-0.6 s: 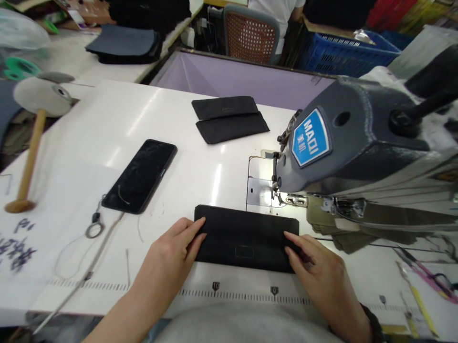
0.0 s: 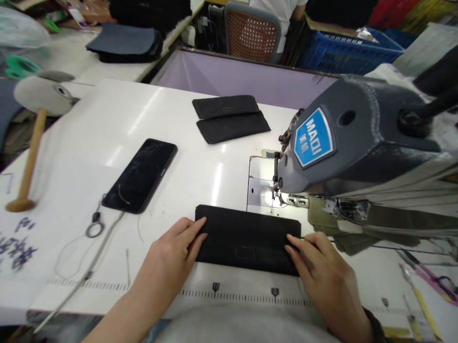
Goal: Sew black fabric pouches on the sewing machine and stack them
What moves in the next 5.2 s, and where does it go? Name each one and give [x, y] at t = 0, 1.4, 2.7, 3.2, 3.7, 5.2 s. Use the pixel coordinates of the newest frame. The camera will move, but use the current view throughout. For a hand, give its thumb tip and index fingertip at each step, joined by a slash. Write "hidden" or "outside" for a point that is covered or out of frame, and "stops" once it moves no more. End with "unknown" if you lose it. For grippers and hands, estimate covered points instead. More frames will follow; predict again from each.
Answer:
black fabric pouch: [248, 239] [248, 238] [263, 197] [262, 192] [263, 191] [260, 171]
left hand: [203, 231]/[208, 220] [248, 244]/[244, 214] [266, 213]/[269, 199] [274, 215]/[269, 196] [275, 214]/[269, 195] [270, 210]/[266, 210]
right hand: [293, 248]/[289, 236] [273, 256]/[260, 235] [283, 246]/[273, 230] [287, 237]/[279, 220] [287, 234]/[279, 218] [284, 224]/[278, 210]

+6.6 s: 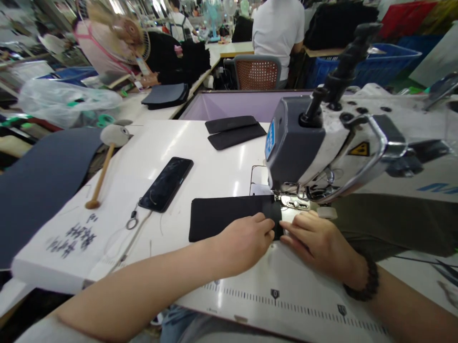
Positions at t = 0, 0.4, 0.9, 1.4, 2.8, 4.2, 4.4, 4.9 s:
black fabric pouch: [235, 218] [236, 215] [236, 197] [237, 184] [256, 223] [260, 192] [260, 192] [258, 188]
left hand: [269, 244]/[268, 241] [269, 240]/[269, 237] [264, 222]/[268, 217] [265, 204]/[268, 202] [234, 219]/[244, 206] [272, 210]/[270, 199] [272, 211]/[269, 200] [270, 227]/[269, 224]
right hand: [285, 238]/[280, 227] [282, 246]/[279, 238] [280, 231]/[277, 215] [281, 228]/[278, 211] [284, 230]/[279, 222] [281, 226]/[276, 215] [281, 225]/[276, 216] [282, 235]/[278, 229]

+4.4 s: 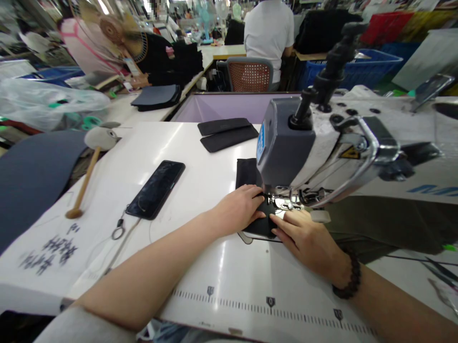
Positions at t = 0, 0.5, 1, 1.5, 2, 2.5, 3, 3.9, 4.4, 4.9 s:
black fabric pouch: [253, 195] [252, 192] [252, 186] [250, 177] [249, 172] [250, 172] [236, 179] [230, 214] [231, 194] [231, 185]
left hand: [266, 214]/[263, 203] [265, 231]/[264, 228] [264, 229]/[267, 225] [264, 215]/[266, 214] [262, 208]/[264, 208] [262, 210]/[265, 211] [265, 220]/[263, 216] [266, 246]/[270, 237] [263, 221]/[268, 215] [263, 209]/[267, 208]
right hand: [275, 229]/[270, 219] [276, 240]/[272, 233] [275, 236]/[271, 225] [275, 226]/[270, 212] [275, 226]/[271, 214] [275, 227]/[270, 213] [277, 228]/[272, 217] [277, 247]/[274, 239] [277, 229]/[273, 216] [277, 230]/[273, 217]

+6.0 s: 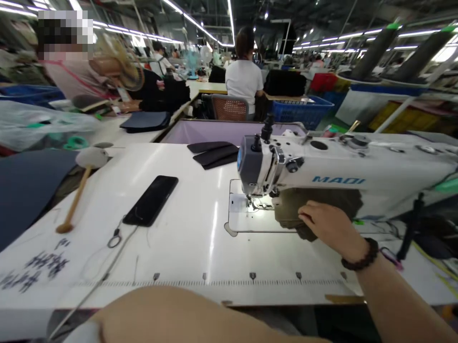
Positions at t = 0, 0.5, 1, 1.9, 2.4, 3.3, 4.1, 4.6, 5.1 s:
black fabric pouch with olive lining: [315, 206] [313, 206] [308, 213] [239, 260] [234, 243] [230, 235] stops
right hand: [302, 212]/[301, 219] [303, 218]/[300, 219] [321, 211]/[317, 213] [280, 292]/[271, 290] [269, 242]/[268, 245] [262, 236]/[259, 226] [261, 239]/[258, 224] [260, 239]/[259, 225] [259, 235]/[257, 224]

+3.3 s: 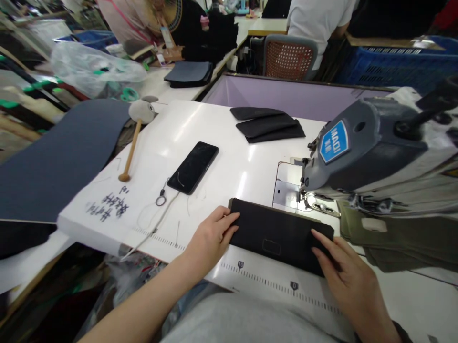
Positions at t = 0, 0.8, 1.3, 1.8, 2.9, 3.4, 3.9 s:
black fabric pouch with olive lining: [279, 236] [277, 234] [277, 232] stops
left hand: [234, 224]/[242, 215] [234, 224]/[240, 213] [234, 223]/[240, 213] [234, 222]/[239, 212] [240, 222]/[241, 211] [251, 225]/[240, 214] [258, 226]/[256, 214]
right hand: [319, 249]/[312, 232] [313, 248]/[309, 227] [312, 247]/[309, 227] [313, 244]/[308, 226] [313, 239]/[307, 224] [315, 236]/[308, 223] [298, 240]/[288, 224]

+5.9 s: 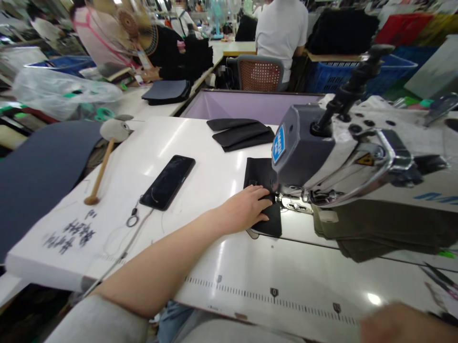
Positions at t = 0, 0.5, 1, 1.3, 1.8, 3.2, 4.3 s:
black fabric pouch with olive lining: [262, 195] [262, 194] [262, 193] [262, 192] [262, 185] [234, 198] [234, 209]
left hand: [269, 218]/[272, 205] [268, 216]/[272, 202] [268, 214]/[272, 201] [270, 223]/[269, 223] [272, 221]/[269, 223] [271, 216]/[266, 213] [271, 226]/[265, 221]

